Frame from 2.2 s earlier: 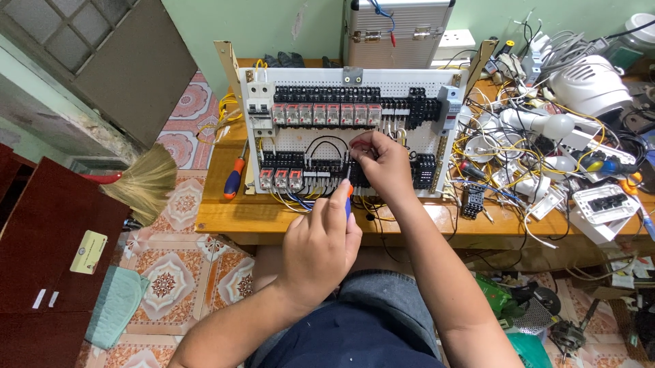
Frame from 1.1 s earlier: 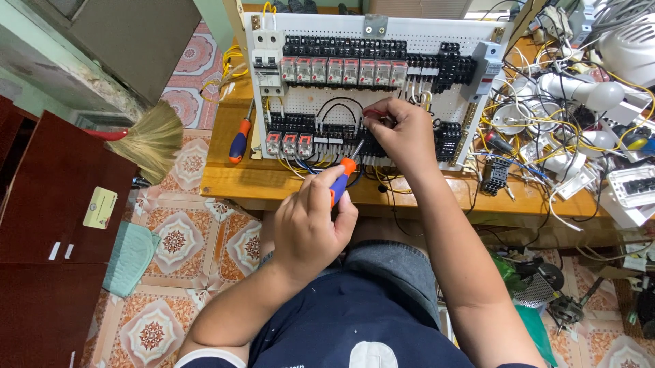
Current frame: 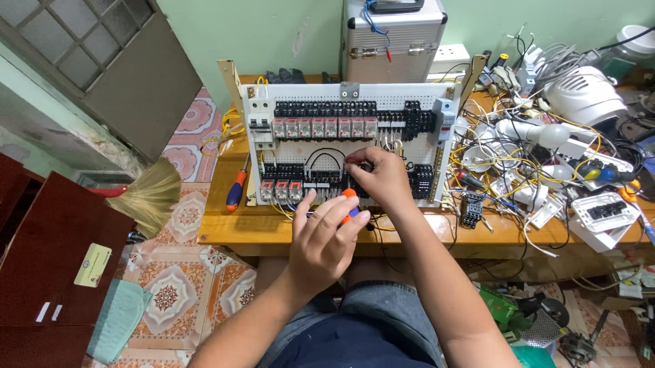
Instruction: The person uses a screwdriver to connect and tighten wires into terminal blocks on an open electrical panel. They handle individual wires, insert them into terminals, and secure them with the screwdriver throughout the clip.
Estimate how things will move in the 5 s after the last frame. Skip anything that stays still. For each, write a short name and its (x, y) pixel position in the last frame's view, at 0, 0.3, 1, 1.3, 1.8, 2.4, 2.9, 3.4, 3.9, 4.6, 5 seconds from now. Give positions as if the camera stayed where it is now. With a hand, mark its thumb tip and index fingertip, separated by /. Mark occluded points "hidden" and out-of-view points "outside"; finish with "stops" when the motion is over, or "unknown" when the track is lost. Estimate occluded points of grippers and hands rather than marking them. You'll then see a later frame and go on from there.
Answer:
orange and blue screwdriver: (350, 196) (347, 202) (343, 200) (344, 200) (342, 199) (344, 201) (344, 201) (344, 201) (351, 209) (361, 205) (363, 204)
short red jumper wire: (352, 157) (352, 158) (352, 156) (352, 157) (352, 158) (352, 157) (358, 165) (358, 172) (358, 160) stops
left hand: (359, 223)/(370, 213) (358, 236)/(367, 225) (346, 239)/(353, 223) (347, 237)/(354, 227) (344, 234)/(354, 224) (345, 234)/(359, 227) (345, 234)/(355, 225) (345, 232)/(353, 223) (349, 244)/(359, 234) (359, 234)/(373, 231) (362, 234)/(377, 231)
right hand: (348, 167)/(347, 158) (350, 164)/(348, 156) (350, 163)/(347, 156) (349, 163)/(348, 157) (349, 164)/(348, 157) (350, 165)/(348, 157) (371, 176)/(365, 167) (370, 190)/(366, 183) (370, 165)/(367, 159) (371, 161)/(369, 157) (367, 160)/(364, 157)

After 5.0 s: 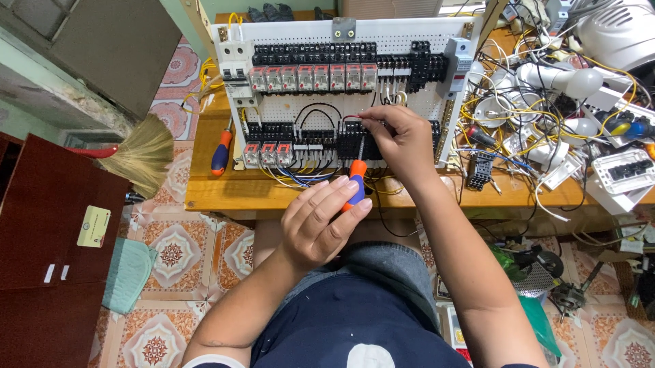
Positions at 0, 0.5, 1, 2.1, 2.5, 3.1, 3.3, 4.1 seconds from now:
left hand: (356, 205)/(373, 203) (381, 201)/(391, 184) (372, 207)/(392, 185) (397, 200)/(383, 156) (368, 189)/(363, 153) (375, 196)/(358, 151) (377, 191)/(353, 152) (391, 205)/(344, 154)

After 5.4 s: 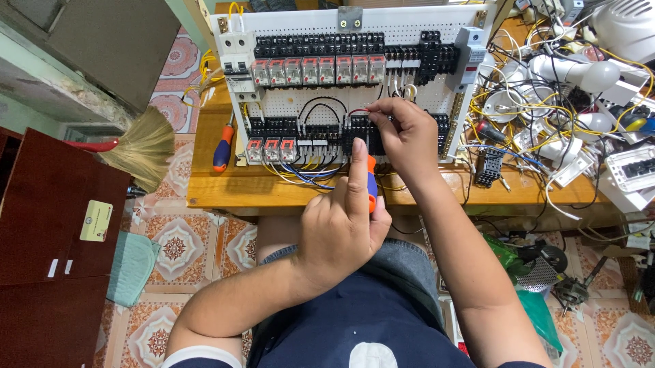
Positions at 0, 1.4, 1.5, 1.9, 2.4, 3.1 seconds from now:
left hand: (379, 198)/(357, 148) (396, 197)/(386, 155) (401, 200)/(398, 167) (393, 216)/(409, 202) (395, 218)/(406, 208) (384, 228)/(403, 210)

